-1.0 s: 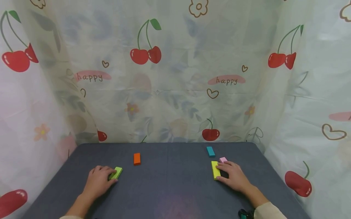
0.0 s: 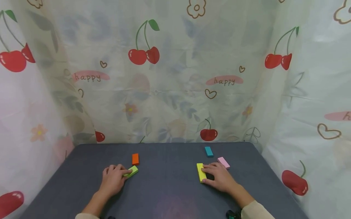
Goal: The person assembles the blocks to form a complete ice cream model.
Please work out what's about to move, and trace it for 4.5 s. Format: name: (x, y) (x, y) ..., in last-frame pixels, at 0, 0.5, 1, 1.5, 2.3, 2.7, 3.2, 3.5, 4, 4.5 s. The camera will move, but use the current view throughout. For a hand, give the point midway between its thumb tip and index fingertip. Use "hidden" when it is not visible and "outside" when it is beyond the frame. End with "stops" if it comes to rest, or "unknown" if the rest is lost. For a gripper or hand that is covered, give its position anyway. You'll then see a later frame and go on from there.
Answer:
long yellow block: (201, 172) (196, 174) (188, 177) (181, 180) (170, 186) stops
lime green block: (131, 172) (142, 172) (152, 171) (160, 170) (170, 171) stops
left hand: (132, 173) (142, 172) (150, 171) (158, 169) (167, 169) (167, 171) (168, 170) (170, 173) (173, 180) (173, 181)
right hand: (200, 173) (195, 175) (187, 178) (180, 181) (170, 187) (170, 187) (171, 183) (179, 176) (194, 163) (199, 155)

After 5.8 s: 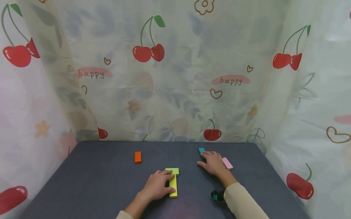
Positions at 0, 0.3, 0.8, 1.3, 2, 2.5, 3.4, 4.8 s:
teal block: (202, 151) (196, 153) (188, 156) (180, 159) (175, 163) (174, 164) (171, 165) (172, 165)
right hand: (198, 156) (193, 157) (186, 161) (180, 164) (176, 168) (176, 168) (174, 167) (174, 166)

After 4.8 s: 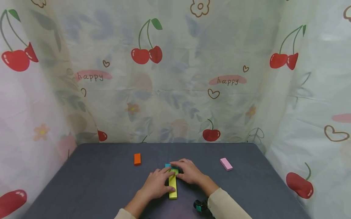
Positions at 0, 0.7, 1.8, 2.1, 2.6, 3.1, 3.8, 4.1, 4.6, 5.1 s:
pink block: (226, 164) (226, 164) hidden hidden (225, 162) (222, 162) (210, 162) (203, 162) (193, 163) (183, 162)
right hand: (173, 167) (178, 162) (211, 155) (218, 157) (224, 161) (220, 162) (209, 163) (202, 163) (192, 164) (183, 163)

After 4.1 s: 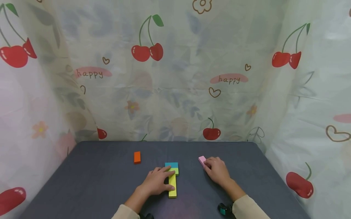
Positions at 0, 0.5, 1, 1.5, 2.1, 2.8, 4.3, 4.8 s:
pink block: (203, 161) (193, 162) (183, 161) (177, 159) (173, 158) stops
right hand: (203, 162) (193, 163) (183, 162) (178, 159) (175, 159) (174, 160) (172, 170) (171, 170)

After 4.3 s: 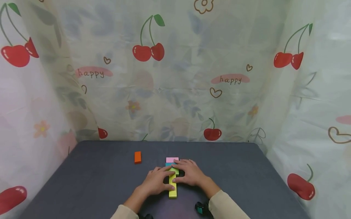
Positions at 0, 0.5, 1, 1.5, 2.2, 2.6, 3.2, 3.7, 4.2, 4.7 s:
orange block: (138, 157) (138, 157) (137, 157) (138, 156) (148, 155) (148, 155) (155, 156) (164, 155) (169, 155) (172, 156)
left hand: (175, 176) (152, 161) (142, 160) (144, 160) (150, 160) (151, 160) (156, 160) (165, 158) (169, 159) (170, 159)

